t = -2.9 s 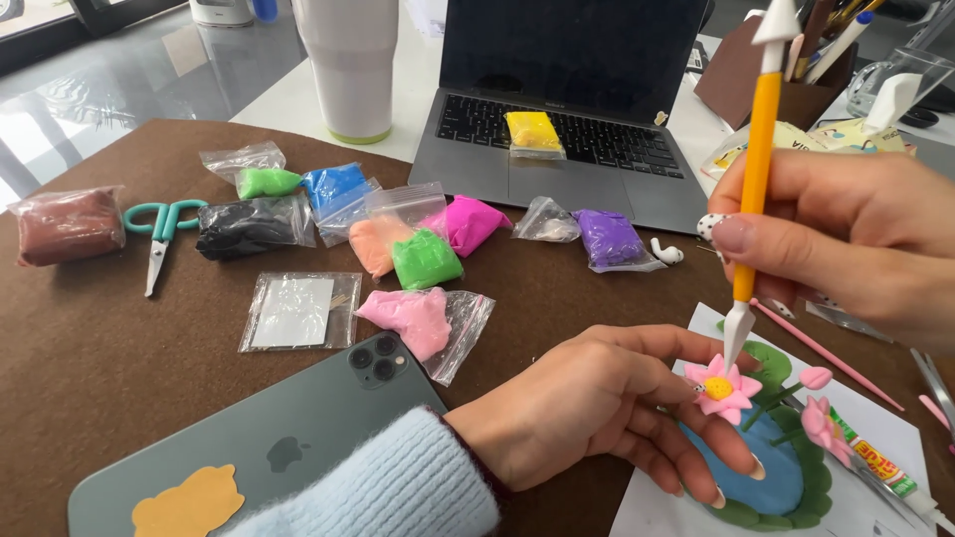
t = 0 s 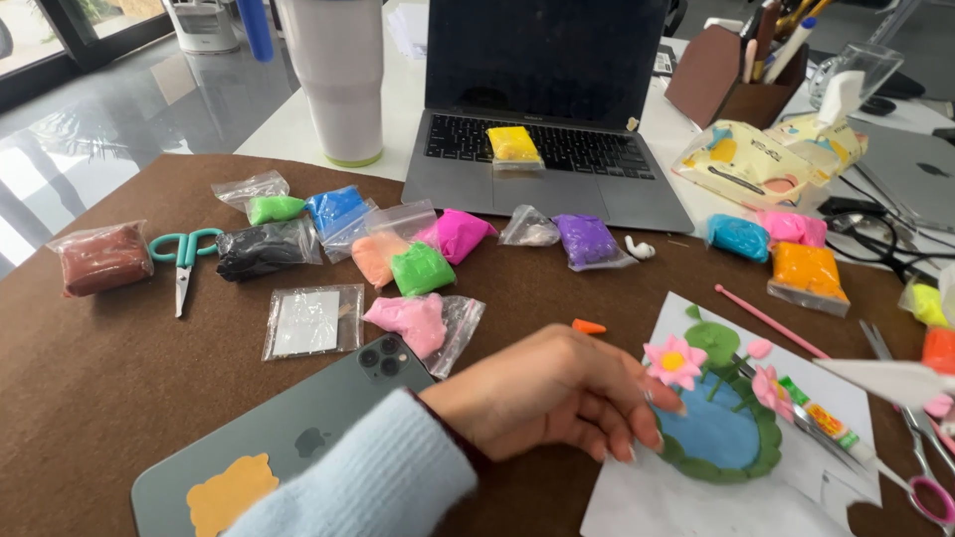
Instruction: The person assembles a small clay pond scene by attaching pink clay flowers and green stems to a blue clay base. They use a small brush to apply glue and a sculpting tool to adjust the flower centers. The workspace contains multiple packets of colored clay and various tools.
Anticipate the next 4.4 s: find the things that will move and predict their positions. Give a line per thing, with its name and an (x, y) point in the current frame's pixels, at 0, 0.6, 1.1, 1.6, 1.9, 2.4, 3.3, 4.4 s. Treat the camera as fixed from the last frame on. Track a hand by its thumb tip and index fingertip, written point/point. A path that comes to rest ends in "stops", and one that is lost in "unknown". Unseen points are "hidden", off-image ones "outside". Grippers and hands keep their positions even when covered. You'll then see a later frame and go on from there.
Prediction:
yellow sculpting tool with white tips: hidden hidden (813, 352) outside (923, 373) (904, 373) stops
left hand: (634, 401)/(674, 418) (636, 411)/(671, 425) (624, 318)/(625, 370) (604, 308)/(606, 353) (595, 322)/(578, 355) (684, 515)/(656, 385) (719, 480)/(713, 359) (652, 468)/(662, 434)

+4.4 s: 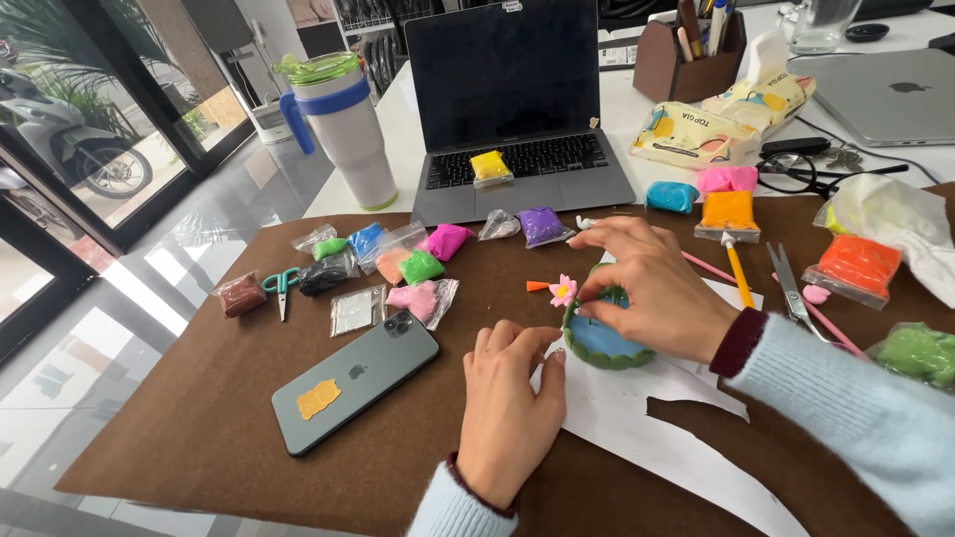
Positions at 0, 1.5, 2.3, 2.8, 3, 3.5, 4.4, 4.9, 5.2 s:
yellow clay packet: (489, 167) (489, 167) (492, 154) (480, 226) (489, 314) (532, 331) (549, 320) stops
left hand: (553, 358)/(564, 339) (417, 253)/(409, 243) (505, 163)/(476, 157) (481, 250)/(470, 239) (494, 344)/(496, 296) (538, 360)/(521, 331) (554, 351)/(542, 302) stops
right hand: (581, 311)/(583, 310) (604, 298)/(601, 292) (630, 252)/(629, 259) (615, 271)/(610, 269) (588, 312)/(584, 299) (579, 315)/(584, 307) (618, 285)/(611, 282) (595, 307)/(591, 299) (589, 308)/(585, 304)

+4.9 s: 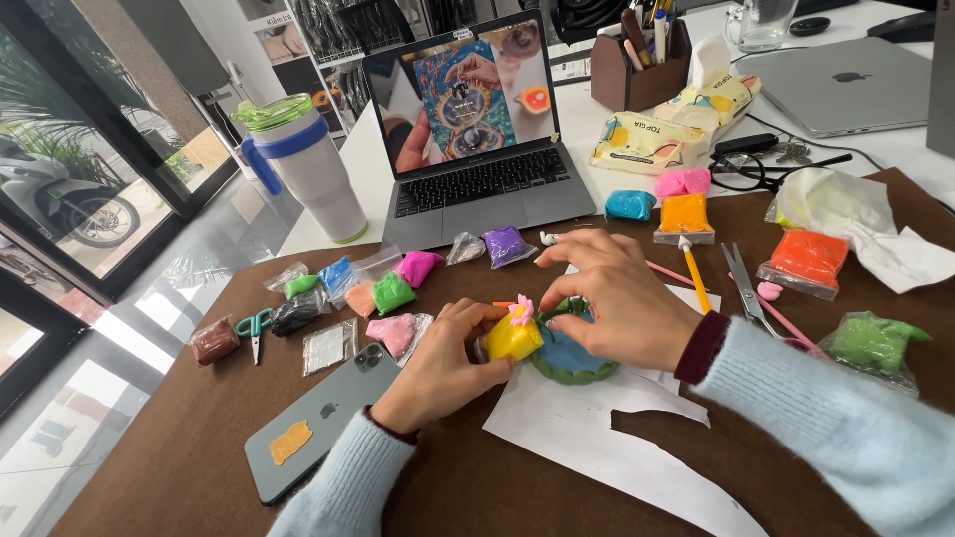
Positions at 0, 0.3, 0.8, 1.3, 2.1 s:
left hand: (511, 372)/(506, 324) (516, 368)/(510, 318) (515, 370)/(512, 318) (504, 359)/(495, 302) (480, 326)/(478, 292)
right hand: (556, 323)/(551, 315) (549, 323)/(546, 320) (558, 315)/(555, 312) (569, 301)/(560, 301) (601, 262)/(571, 271)

